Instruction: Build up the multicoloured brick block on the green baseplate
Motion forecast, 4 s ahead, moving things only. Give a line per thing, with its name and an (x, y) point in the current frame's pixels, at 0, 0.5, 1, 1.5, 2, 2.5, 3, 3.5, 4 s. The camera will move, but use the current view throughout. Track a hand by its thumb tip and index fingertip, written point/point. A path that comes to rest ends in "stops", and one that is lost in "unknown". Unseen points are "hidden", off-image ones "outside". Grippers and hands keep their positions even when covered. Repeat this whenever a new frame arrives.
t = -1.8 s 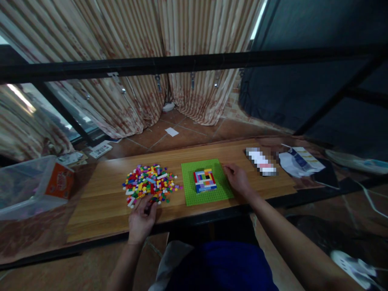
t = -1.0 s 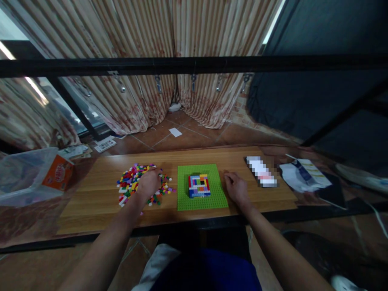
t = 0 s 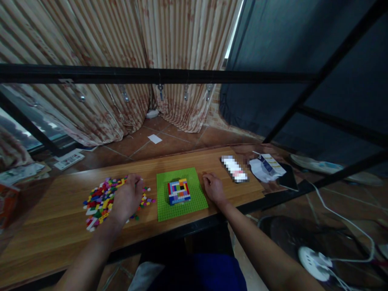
white brick: hidden (182, 225) (182, 223) (186, 213) (189, 184) stops
left hand: (142, 181)/(142, 179) (182, 213)/(181, 215) (180, 215)/(178, 217) (182, 213)/(184, 208) (174, 217)/(168, 198) stops
right hand: (205, 178)/(201, 180) (204, 178)/(201, 180) (187, 215)/(183, 210) (188, 217)/(185, 214) (189, 186)/(189, 185) stops

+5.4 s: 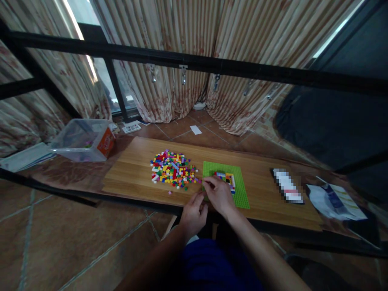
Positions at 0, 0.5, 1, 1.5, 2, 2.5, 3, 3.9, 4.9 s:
small light blue brick: hidden hidden hidden hidden hidden hidden hidden (158, 165) (221, 187)
small red brick: hidden hidden hidden hidden hidden hidden (152, 167) hidden (189, 192)
left hand: (204, 205)/(208, 195) (183, 191)/(177, 180) (179, 185)/(179, 178) (152, 170)/(151, 168) (155, 171)/(154, 170) (154, 171)/(154, 170) (152, 172)/(153, 169) (156, 165)/(158, 164) (193, 194)/(190, 190)
right hand: (205, 182)/(200, 182) (195, 181)/(193, 174) (176, 167)/(176, 166) (181, 167)/(180, 168) (158, 164)/(158, 164) (156, 166)/(156, 167) (156, 165)/(156, 165) (159, 168)/(154, 160) (225, 190)/(222, 188)

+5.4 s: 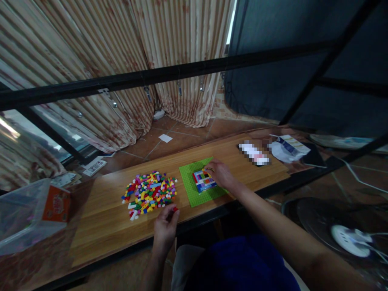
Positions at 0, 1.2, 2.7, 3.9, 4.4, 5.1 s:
small red brick: (175, 209) (176, 209) (198, 179) (201, 173) stops
left hand: (179, 211)/(177, 207) (180, 209)/(178, 206) (199, 180)/(199, 178) (206, 173)/(207, 172) (207, 173)/(206, 174) (206, 169)/(206, 168)
right hand: (207, 169)/(205, 173) (204, 168)/(203, 168) (229, 171)/(225, 172) stops

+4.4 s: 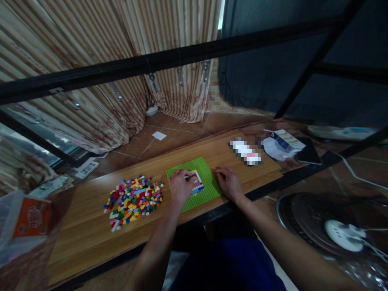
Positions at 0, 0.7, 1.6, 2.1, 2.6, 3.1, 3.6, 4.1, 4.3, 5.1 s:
long light blue brick: (139, 191) (139, 191) (139, 191) (139, 191) (151, 187) (164, 182) (177, 178) (186, 175) stops
left hand: (193, 177)/(192, 178) (193, 172)/(193, 171) (190, 174)/(189, 170) (123, 222)/(126, 215) (133, 201)/(139, 193) (135, 196)/(139, 193) (176, 182)/(179, 178) (182, 177)/(187, 174) stops

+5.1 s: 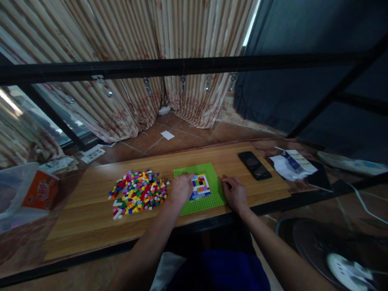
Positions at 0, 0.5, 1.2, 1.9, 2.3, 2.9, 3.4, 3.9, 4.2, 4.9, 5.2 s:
left hand: (190, 179)/(196, 176) (191, 180)/(196, 177) (182, 185)/(188, 171) (132, 219)/(133, 212) (125, 219)/(126, 212) (114, 208)/(112, 202) (120, 202)/(119, 202) (125, 200)/(120, 198) (125, 201)/(122, 196) (120, 200)/(121, 193) (118, 195)/(118, 192)

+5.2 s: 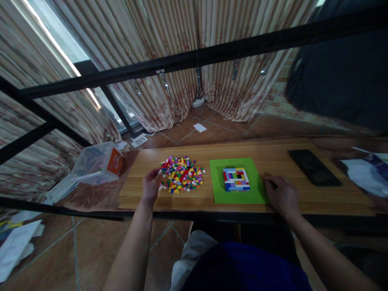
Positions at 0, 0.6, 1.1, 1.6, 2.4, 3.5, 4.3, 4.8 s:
small pink brick: hidden hidden hidden hidden (203, 179) (221, 177) (225, 173) (225, 172)
left hand: (164, 172)/(163, 170) (178, 176)/(176, 173) (179, 173)/(182, 171) (182, 173)/(185, 169) (203, 177)/(203, 176) (220, 176)/(220, 178) (226, 172)/(223, 166) (227, 171)/(223, 166)

